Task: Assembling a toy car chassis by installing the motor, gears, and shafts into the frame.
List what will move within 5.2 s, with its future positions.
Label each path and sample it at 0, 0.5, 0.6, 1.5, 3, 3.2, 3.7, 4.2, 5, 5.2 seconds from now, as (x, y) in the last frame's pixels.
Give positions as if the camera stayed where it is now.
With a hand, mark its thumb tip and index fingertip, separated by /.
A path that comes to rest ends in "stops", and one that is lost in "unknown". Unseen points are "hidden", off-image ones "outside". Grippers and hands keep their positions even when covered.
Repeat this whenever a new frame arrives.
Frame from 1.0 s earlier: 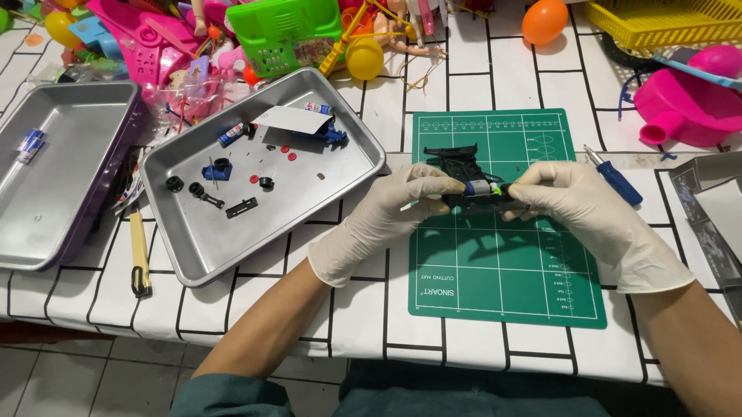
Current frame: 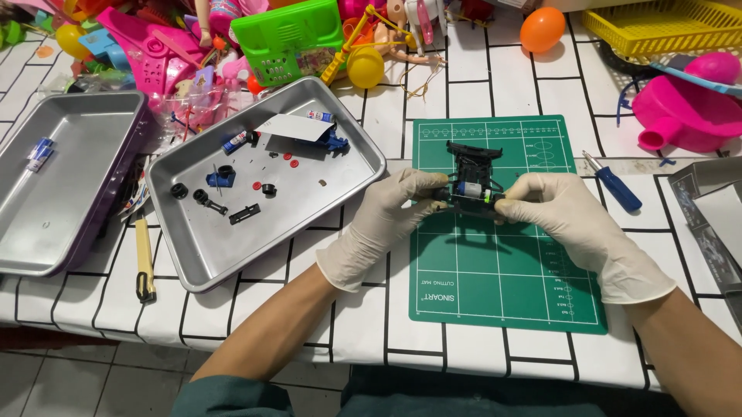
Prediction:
right hand: (494, 208)/(500, 211) (495, 205)/(502, 208) (497, 201)/(502, 204) (495, 205)/(503, 209) (497, 209)/(505, 212) (498, 211)/(506, 213) (496, 205)/(503, 209) (499, 193)/(502, 201) (493, 206)/(500, 210) (490, 209)/(497, 211)

